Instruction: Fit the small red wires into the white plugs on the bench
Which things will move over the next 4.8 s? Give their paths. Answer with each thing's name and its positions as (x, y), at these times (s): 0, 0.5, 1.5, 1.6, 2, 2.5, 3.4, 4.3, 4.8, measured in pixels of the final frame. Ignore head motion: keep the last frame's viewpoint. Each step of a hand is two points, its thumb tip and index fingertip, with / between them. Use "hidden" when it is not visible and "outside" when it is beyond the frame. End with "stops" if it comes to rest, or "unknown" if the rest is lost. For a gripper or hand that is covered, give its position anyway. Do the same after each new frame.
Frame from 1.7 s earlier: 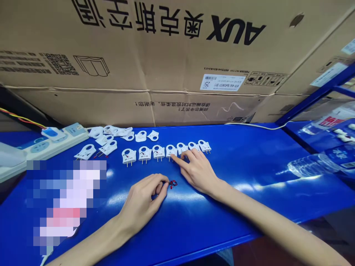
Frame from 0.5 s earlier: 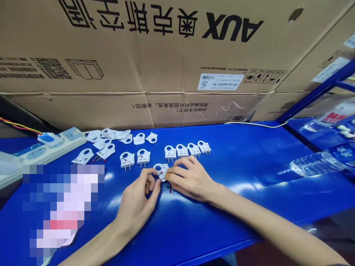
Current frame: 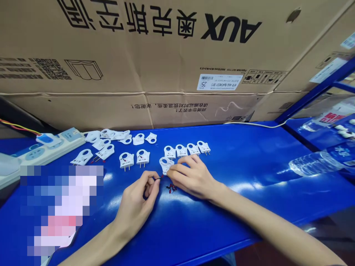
white two-pin plug with ring: (143, 157) (143, 157) (143, 157) (143, 157) (143, 157) (143, 157) (165, 176) (169, 165) (163, 174)
white two-pin plug with ring: (166, 165) (164, 167) (157, 163) (156, 159) (154, 153) stops
left hand: (160, 181)/(160, 181) (168, 192)/(170, 195) (167, 191)/(164, 200) (167, 191)/(165, 199) (165, 189)/(162, 199) (160, 187)/(160, 197) (161, 184)/(160, 181) (164, 187)/(165, 186) (161, 184)/(162, 180)
right hand: (171, 176)/(169, 174) (169, 174)/(169, 172) (161, 174)/(160, 167) (160, 173)/(158, 164) (157, 163)/(157, 156) (146, 162)/(145, 160) (174, 179)/(170, 177) (178, 171)/(174, 167) (171, 180)/(167, 175)

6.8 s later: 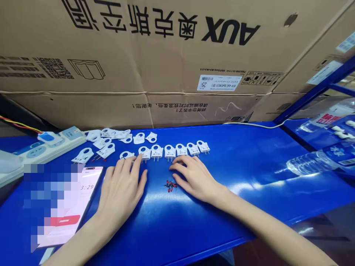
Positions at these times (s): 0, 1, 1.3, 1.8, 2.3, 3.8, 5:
white two-pin plug with ring: (126, 156) (155, 162) (167, 174) (169, 177) (168, 180) (146, 155) (130, 155)
left hand: (144, 169)/(141, 155) (147, 171)/(149, 165) (159, 183)/(165, 178) (158, 180)/(162, 175) (159, 181)/(161, 181) (142, 167)/(144, 161) (175, 219)/(159, 182)
right hand: (174, 174)/(170, 170) (173, 171)/(168, 164) (172, 170)/(168, 170) (174, 171)/(170, 173) (172, 174)/(169, 176) (175, 168)/(173, 169) (178, 212)/(183, 174)

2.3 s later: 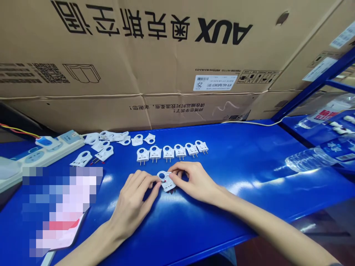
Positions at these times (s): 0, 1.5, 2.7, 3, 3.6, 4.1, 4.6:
white two-pin plug with ring: (166, 181) (143, 157) (128, 157) stops
left hand: (158, 182)/(160, 182) (140, 169)/(142, 162) (174, 219)/(157, 183) (168, 213)/(157, 183) (113, 218)/(121, 182) (115, 213)/(128, 183) (151, 211)/(145, 180)
right hand: (170, 175)/(167, 177) (173, 169)/(171, 170) (177, 212)/(182, 174) (179, 206)/(182, 174) (242, 192)/(227, 164) (229, 182)/(204, 168) (187, 197)/(188, 168)

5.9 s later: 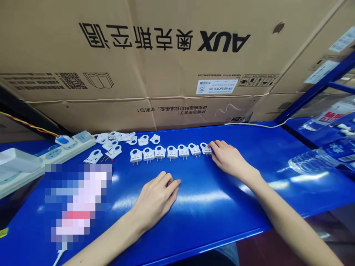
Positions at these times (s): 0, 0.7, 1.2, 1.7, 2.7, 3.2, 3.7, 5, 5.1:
white two-pin plug with ring: (206, 149) (194, 150) (179, 169) (177, 171) (177, 170) (178, 168) (179, 167) (179, 167) (183, 160)
small red wire: hidden (171, 172) (171, 172) (175, 174) (177, 175) (175, 172) (173, 172) (176, 169) (181, 161)
left hand: (176, 186)/(181, 181) (170, 172)/(172, 172) (170, 173)/(171, 173) (174, 177)/(175, 177) (175, 179)/(175, 179) (174, 177)/(173, 176) (172, 174)/(173, 175) (170, 178)/(172, 170) (170, 177)/(171, 170)
right hand: (213, 152)/(210, 149) (202, 159)/(199, 155) (188, 177)/(184, 174) (186, 180)/(181, 177) (187, 177)/(182, 176) (189, 175)/(183, 174) (188, 175)/(184, 173) (190, 175)/(184, 172) (193, 168)/(188, 164)

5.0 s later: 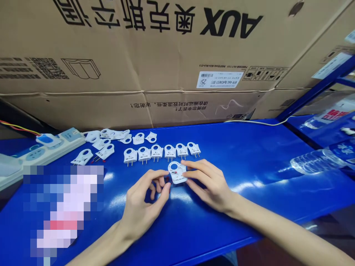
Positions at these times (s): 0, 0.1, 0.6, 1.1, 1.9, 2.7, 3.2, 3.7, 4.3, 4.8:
white two-pin plug with ring: (194, 149) (194, 149) (194, 149) (194, 149) (185, 157) (182, 162) (187, 156) (185, 158) (183, 162) (179, 167)
white two-pin plug with ring: (177, 172) (182, 164) (205, 145) stops
small red wire: (174, 173) (179, 164) hidden hidden hidden hidden hidden hidden hidden hidden
left hand: (167, 183)/(170, 174) (167, 181)/(169, 173) (171, 187)/(173, 179) (171, 186)/(175, 178) (169, 182)/(171, 174) (182, 198)/(185, 173) (183, 201)/(188, 174) (174, 187)/(180, 184) (174, 186)/(180, 182) (170, 180)/(171, 178)
right hand: (189, 178)/(183, 176) (193, 170)/(188, 167) (212, 148)/(209, 146) (204, 155)/(197, 145) (190, 168)/(187, 162) (189, 175)/(185, 166) (190, 171)/(188, 162) (190, 170)/(187, 162) (188, 173)/(184, 166) (185, 179)/(181, 170)

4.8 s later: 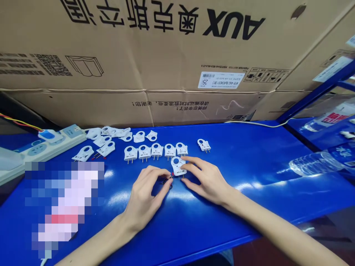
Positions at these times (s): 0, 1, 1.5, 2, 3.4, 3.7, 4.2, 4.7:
white two-pin plug with ring: (181, 149) (181, 149) (181, 149) (181, 149) (181, 151) (182, 165) (177, 176) (176, 176)
white two-pin plug with ring: (178, 166) (174, 176) (181, 164) (179, 166) (192, 147) stops
small red wire: (171, 175) (172, 176) (179, 164) (177, 166) hidden hidden hidden hidden
left hand: (169, 179)/(171, 176) (168, 177)/(171, 175) (167, 178)/(172, 169) (167, 177)/(171, 166) (168, 184)/(172, 181) (169, 183)/(173, 180) (168, 180)/(174, 179) (168, 178)/(170, 179)
right hand: (184, 178)/(181, 169) (181, 188)/(180, 181) (186, 178)/(185, 169) (185, 180)/(184, 172) (189, 166)/(184, 155) (188, 172)/(185, 169) (181, 186)/(179, 175) (184, 182)/(181, 180)

